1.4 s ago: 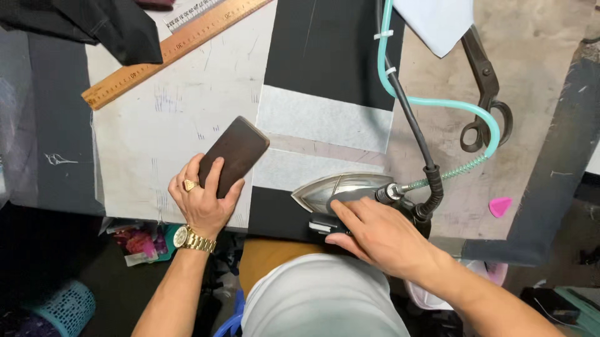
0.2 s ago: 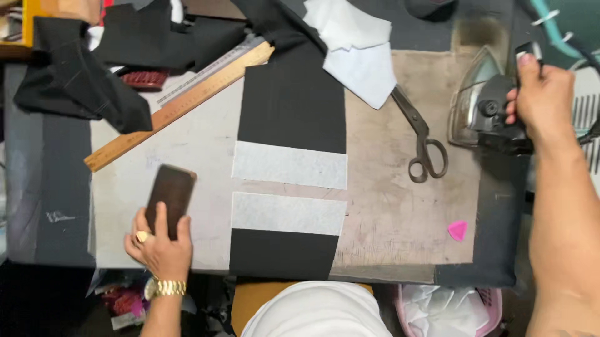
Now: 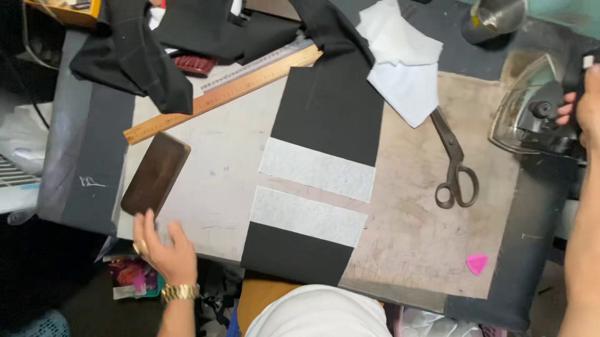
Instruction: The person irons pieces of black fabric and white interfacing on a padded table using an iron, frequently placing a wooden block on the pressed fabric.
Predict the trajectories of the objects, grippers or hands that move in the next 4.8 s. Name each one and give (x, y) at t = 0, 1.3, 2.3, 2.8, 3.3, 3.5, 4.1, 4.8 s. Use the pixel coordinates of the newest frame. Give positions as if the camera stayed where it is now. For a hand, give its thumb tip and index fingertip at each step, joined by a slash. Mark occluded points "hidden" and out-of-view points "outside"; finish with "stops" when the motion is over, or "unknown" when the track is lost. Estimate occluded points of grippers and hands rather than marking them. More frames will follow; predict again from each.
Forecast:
large tailor's scissors: (454, 159) (454, 159) (447, 190) (380, 223) (365, 222) (365, 232) (372, 239) (431, 170)
black fabric piece with white interfacing: (302, 239) (299, 267) (245, 240) (238, 228) (248, 239) (248, 239) (233, 220) (211, 204)
left hand: (176, 221)/(154, 210) (267, 290)/(266, 284) (310, 247)/(292, 238) (260, 235)/(255, 226) (341, 272)/(332, 244) (288, 255)/(296, 248) (189, 193)/(177, 191) (168, 164)/(161, 170)
right hand: (582, 82)/(564, 102) (277, 235)/(276, 202) (434, 220)/(441, 208) (385, 263)/(384, 248) (371, 259)/(373, 247) (372, 267)/(375, 252) (378, 271)/(379, 260) (431, 199)/(439, 199)

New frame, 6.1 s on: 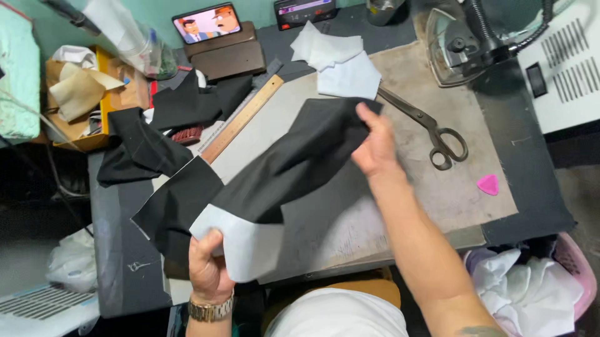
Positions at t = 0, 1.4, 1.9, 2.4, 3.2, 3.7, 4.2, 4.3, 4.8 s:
steam iron: (461, 47) (461, 47) (461, 67) (461, 94) (279, 196) (269, 217) (278, 247) (271, 243) (270, 187)
dark wooden block: (180, 246) (180, 246) (179, 237) (178, 229) (172, 226) stops
black fabric piece with white interfacing: (176, 208) (176, 208) (190, 215) (168, 184) stops
black fabric piece with white interfacing: (286, 173) (340, 193) stops
left hand: (221, 229)/(224, 203) (248, 236)/(235, 234) (179, 229)/(182, 234) (191, 236)/(175, 229) (194, 234)/(169, 230) stops
right hand: (354, 109)/(349, 106) (424, 150)/(433, 137) unknown

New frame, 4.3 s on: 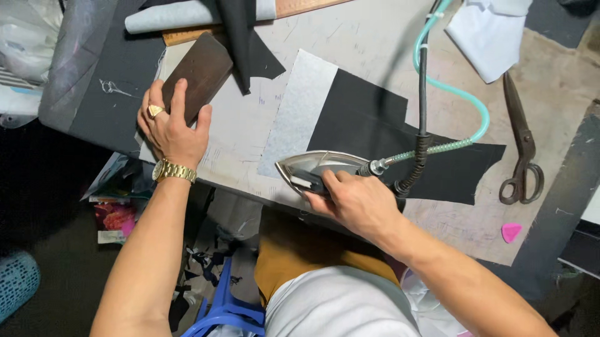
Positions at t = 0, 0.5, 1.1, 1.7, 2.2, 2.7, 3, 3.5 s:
steam iron: (330, 178) (350, 110) (341, 139) (369, 142) (396, 135) (394, 177) (452, 156) (434, 190)
right hand: (309, 198)/(328, 183) (327, 88)/(356, 92) (322, 164)/(346, 148) (352, 129)/(379, 133) (390, 132)/(412, 135) (371, 183)/(400, 182) (460, 133)/(474, 153) (417, 203)/(452, 203)

